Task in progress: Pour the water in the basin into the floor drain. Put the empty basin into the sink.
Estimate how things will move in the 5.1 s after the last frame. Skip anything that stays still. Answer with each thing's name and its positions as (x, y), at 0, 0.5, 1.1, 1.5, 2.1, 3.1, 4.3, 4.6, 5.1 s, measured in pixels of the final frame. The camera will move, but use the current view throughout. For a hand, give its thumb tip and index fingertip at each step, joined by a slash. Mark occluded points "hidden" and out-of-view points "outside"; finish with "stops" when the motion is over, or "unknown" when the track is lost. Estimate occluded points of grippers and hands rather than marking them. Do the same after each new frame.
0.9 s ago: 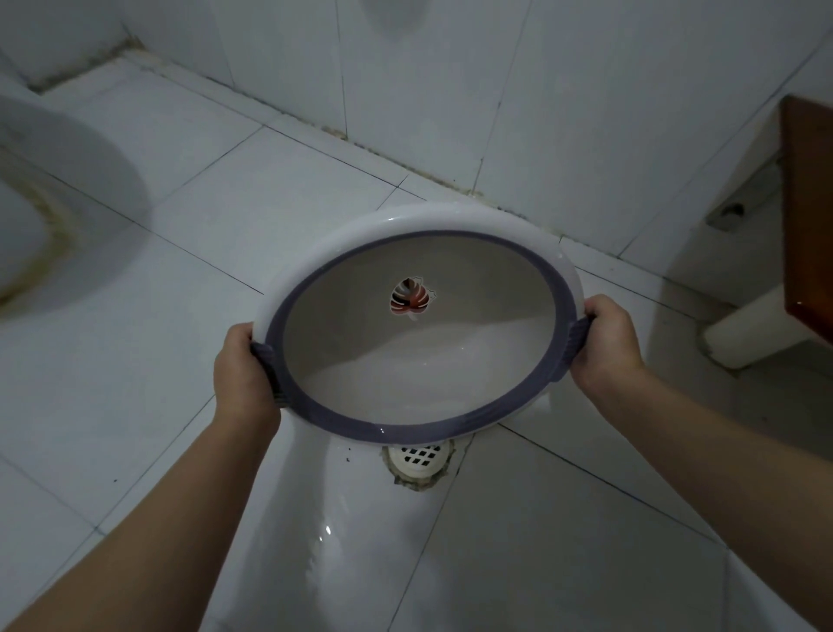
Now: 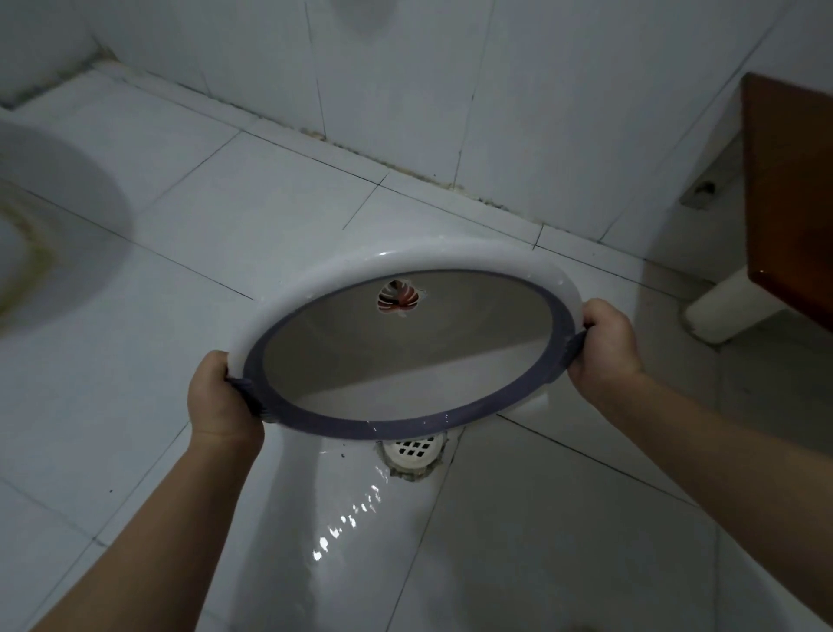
white plastic basin with purple rim: (406, 336) (414, 321) (381, 290) (337, 295) (137, 15) hidden hidden hidden hidden
left hand: (236, 352)/(261, 353) (234, 356)/(254, 359) (201, 310)/(216, 323) (172, 252)/(198, 260) outside unknown
right hand: (571, 317)/(585, 340) (581, 317)/(566, 336) (545, 241)/(527, 254) (473, 216)/(469, 220) outside unknown

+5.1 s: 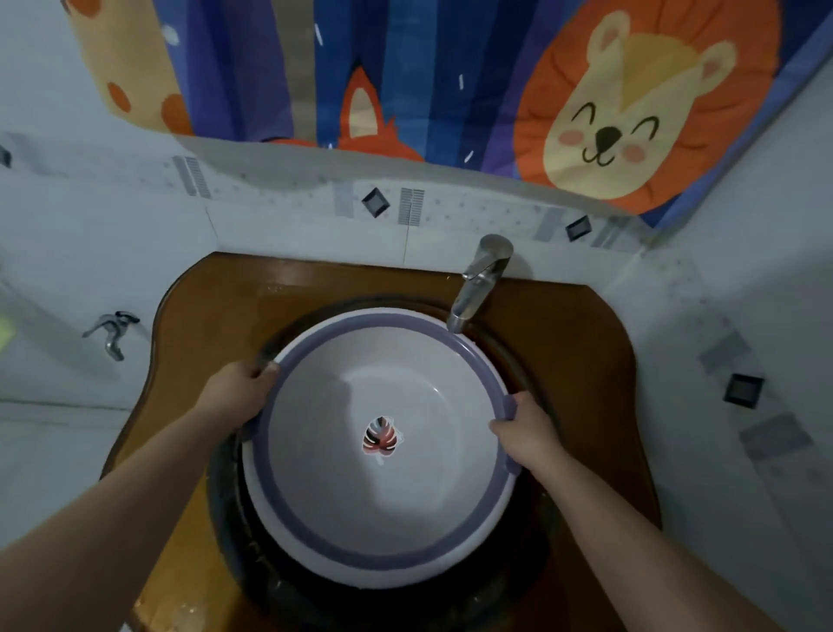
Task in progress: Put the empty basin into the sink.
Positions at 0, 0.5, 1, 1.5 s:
left hand: (278, 360)/(265, 397) (280, 399)/(267, 372) (280, 400)/(272, 368) (274, 403)/(271, 369)

